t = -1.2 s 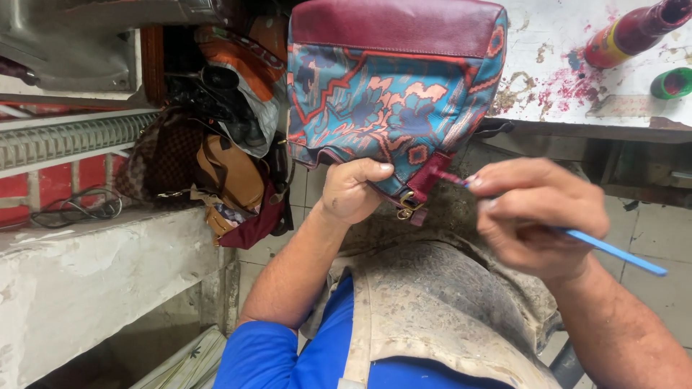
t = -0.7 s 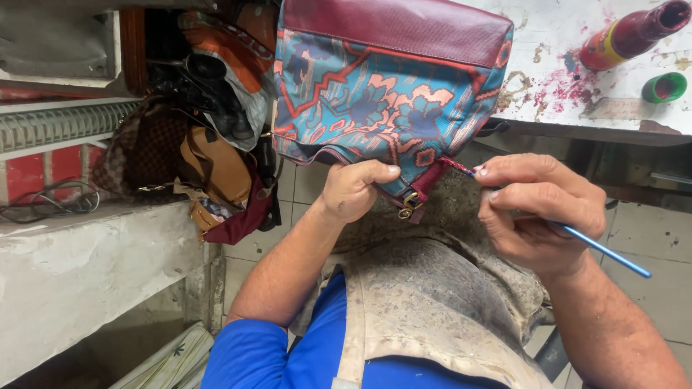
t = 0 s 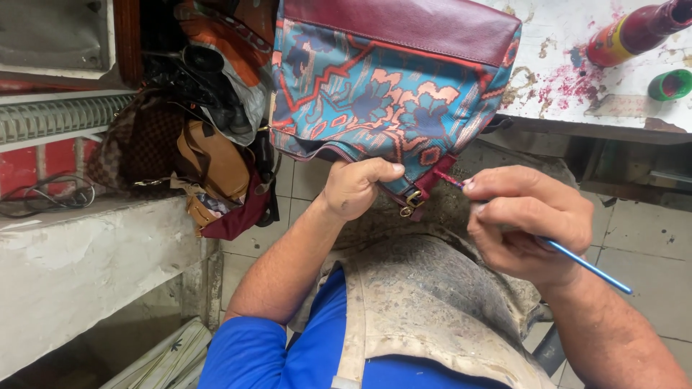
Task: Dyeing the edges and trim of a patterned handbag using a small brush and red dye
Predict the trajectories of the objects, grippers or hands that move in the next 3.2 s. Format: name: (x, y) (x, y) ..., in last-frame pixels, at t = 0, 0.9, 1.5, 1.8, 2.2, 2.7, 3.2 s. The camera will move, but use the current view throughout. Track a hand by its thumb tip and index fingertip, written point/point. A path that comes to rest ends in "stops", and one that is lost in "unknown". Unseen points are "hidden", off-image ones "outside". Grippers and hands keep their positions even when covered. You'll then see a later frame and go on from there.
small blue-handled paintbrush: (535, 234) (544, 232) (551, 224) (550, 223) (522, 242) (519, 236) (547, 227)
left hand: (396, 173)/(400, 171) (399, 160)/(408, 140) (403, 162)/(410, 147) (404, 164)/(411, 143) (405, 163)/(410, 149) (408, 165)/(410, 157) (404, 163)/(418, 142)
right hand: (474, 205)/(485, 213) (485, 204)/(496, 216) (476, 205)/(487, 212) (475, 202)/(486, 212) (466, 215)/(474, 219) (458, 213)/(470, 226) (486, 209)/(498, 220)

